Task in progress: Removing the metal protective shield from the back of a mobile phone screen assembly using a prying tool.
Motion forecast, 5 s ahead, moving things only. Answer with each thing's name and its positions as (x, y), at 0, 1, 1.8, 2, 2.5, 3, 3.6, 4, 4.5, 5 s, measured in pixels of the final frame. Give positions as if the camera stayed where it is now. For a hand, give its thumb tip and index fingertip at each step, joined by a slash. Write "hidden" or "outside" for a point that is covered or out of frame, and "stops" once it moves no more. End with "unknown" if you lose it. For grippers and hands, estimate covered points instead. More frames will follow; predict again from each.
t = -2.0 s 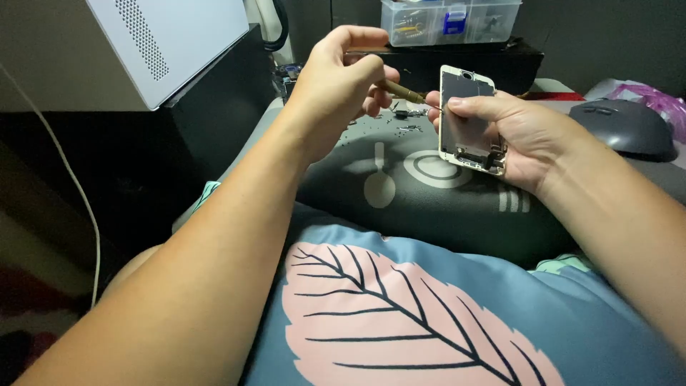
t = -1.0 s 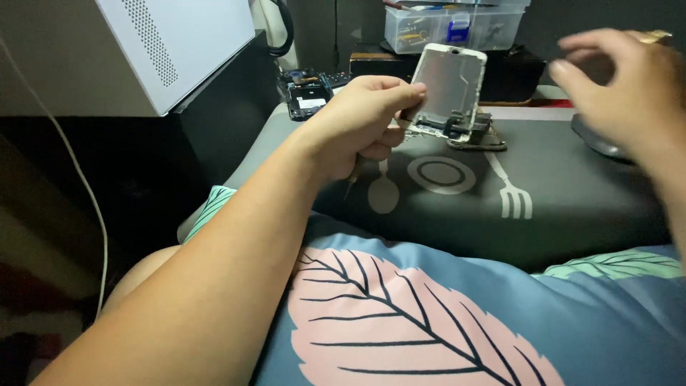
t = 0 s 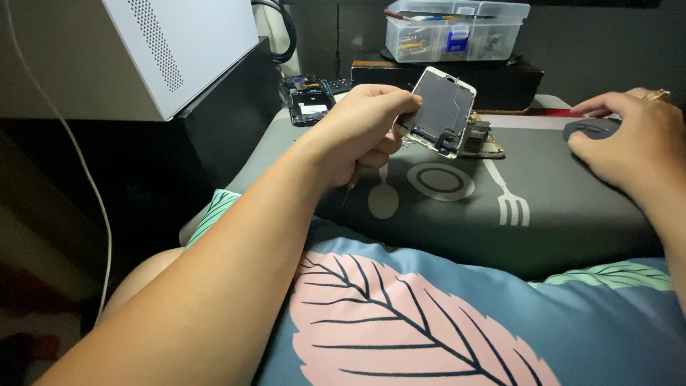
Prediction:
dark gray computer mouse: (592, 131) (568, 131) stops
right hand: (577, 136)/(577, 112) (553, 135)/(546, 112) (556, 132)/(550, 108) stops

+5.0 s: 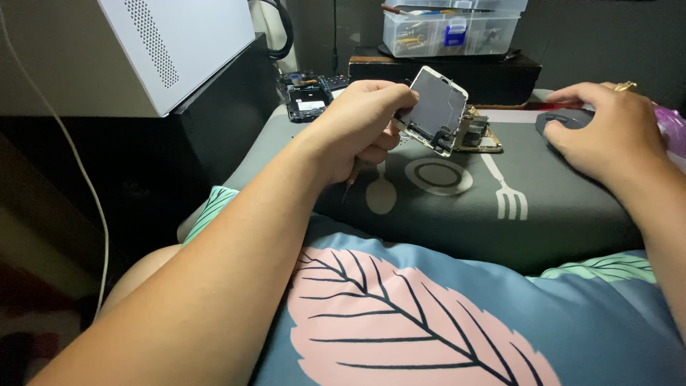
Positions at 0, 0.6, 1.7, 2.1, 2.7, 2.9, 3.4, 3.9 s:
left hand: (413, 101)/(399, 112) (414, 100)/(407, 111) (415, 101)/(401, 109) (416, 100)/(414, 113) (416, 101)/(412, 114) (416, 102)/(398, 112) (417, 101)/(405, 112) (419, 103)/(396, 114)

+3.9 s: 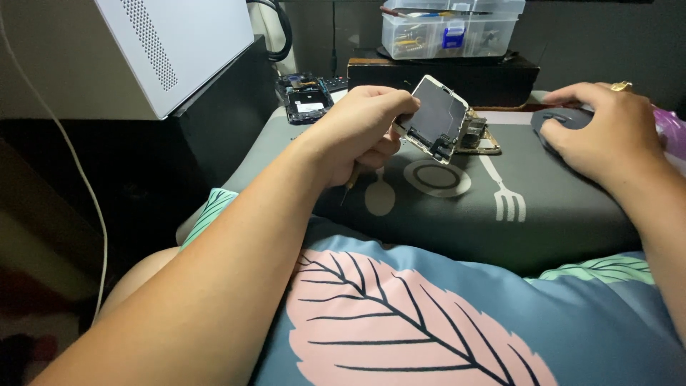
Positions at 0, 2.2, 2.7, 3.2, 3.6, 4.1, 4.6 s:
dark gray computer mouse: (564, 121) (566, 136) (566, 136) (566, 136) (552, 123) stops

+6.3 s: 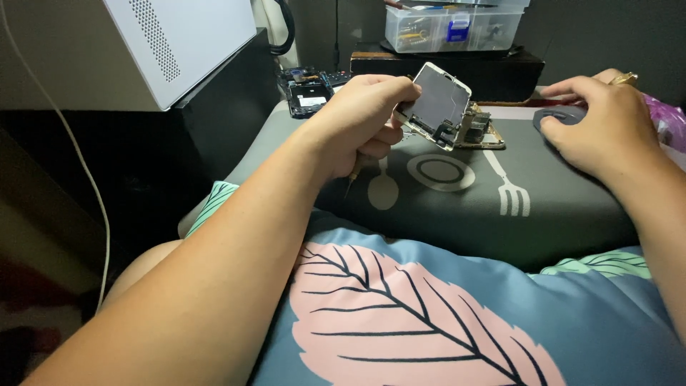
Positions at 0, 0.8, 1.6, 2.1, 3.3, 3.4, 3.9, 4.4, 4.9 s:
white phone screen assembly: (436, 105) (437, 105) (437, 106) (437, 106) (438, 107) (438, 106) (438, 100) (449, 90) (503, 58)
dark gray computer mouse: (560, 117) (560, 117) (559, 118) (560, 117) (561, 117) (563, 116) (570, 119) (610, 128) (610, 128)
left hand: (417, 92)/(407, 105) (417, 94)/(413, 105) (417, 93)/(411, 105) (418, 93)/(417, 105) (418, 94)/(422, 106) (417, 94)/(419, 107) (418, 88)/(404, 99) (424, 67)/(426, 94) (442, 58)/(447, 91)
right hand: (549, 120)/(543, 92) (552, 121)/(544, 93) (551, 121)/(544, 93) (552, 122)/(545, 98) (552, 123)/(547, 102) (553, 122)/(552, 101) (542, 110)/(567, 91) (472, 84)/(458, 69) (503, 64)/(492, 63)

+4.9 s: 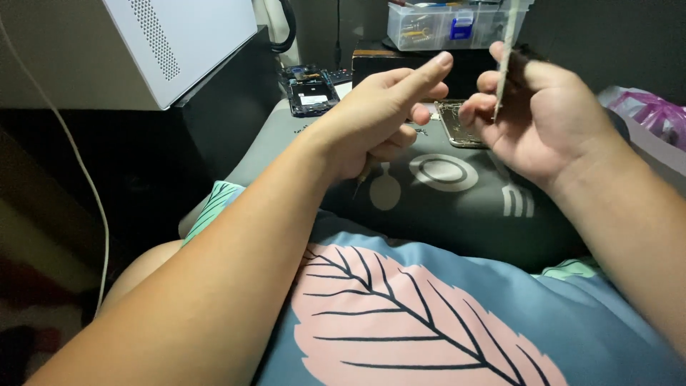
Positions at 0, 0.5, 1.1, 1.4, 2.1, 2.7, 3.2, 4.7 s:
white phone screen assembly: (508, 56) (520, 75) (516, 83) (519, 87) (529, 84) (510, 90) (501, 92) (540, 58)
gold precision screwdriver: (364, 170) (392, 128) (398, 91) (363, 65) (324, 81) (350, 92) (448, 83) (435, 95)
small phone home button: hidden hidden hidden hidden hidden hidden (482, 122) (496, 100)
left hand: (446, 56)/(451, 90) (398, 35)/(419, 33) (405, 47)/(415, 85) (347, 32)/(369, 48) (320, 97)/(331, 102) (347, 121)/(337, 112) (480, 121)/(466, 121) (488, 92)/(484, 120)
right hand: (508, 62)/(496, 61) (570, 31)/(486, 40) (549, 51)/(485, 54) (553, 61)/(489, 59) (560, 68)/(507, 71) (545, 63)/(482, 73) (517, 58)/(474, 63) (593, 36)/(502, 38)

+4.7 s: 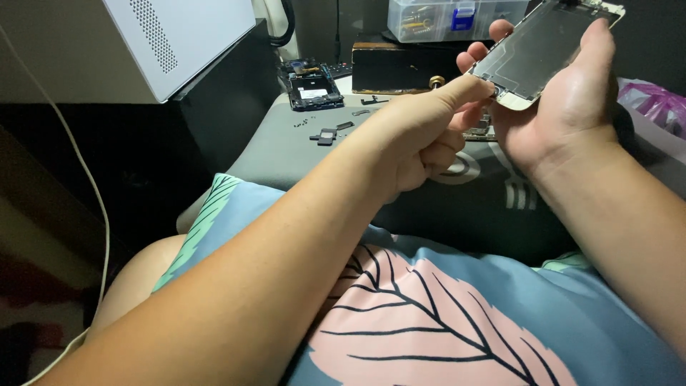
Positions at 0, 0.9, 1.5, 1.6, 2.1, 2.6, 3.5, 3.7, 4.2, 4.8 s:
gold precision screwdriver: (435, 87) (450, 85) (453, 85) (454, 86) (445, 85) (441, 85) (442, 84) (444, 82) stops
left hand: (489, 82)/(484, 112) (506, 85)/(478, 111) (505, 84)/(478, 113) (508, 89)/(479, 112) (502, 80)/(473, 106) (493, 84)/(471, 110) (492, 88)/(471, 109) (496, 82)/(475, 103) (484, 76)/(474, 100) (494, 74)/(481, 100)
right hand: (596, 24)/(503, 28) (608, 11)/(513, 17) (617, 8)/(528, 9) (616, 8)/(522, 13) (621, 5)/(537, 2) outside/(524, 4) outside/(515, 6) (606, 3)/(524, 7) outside/(514, 10) outside/(520, 13)

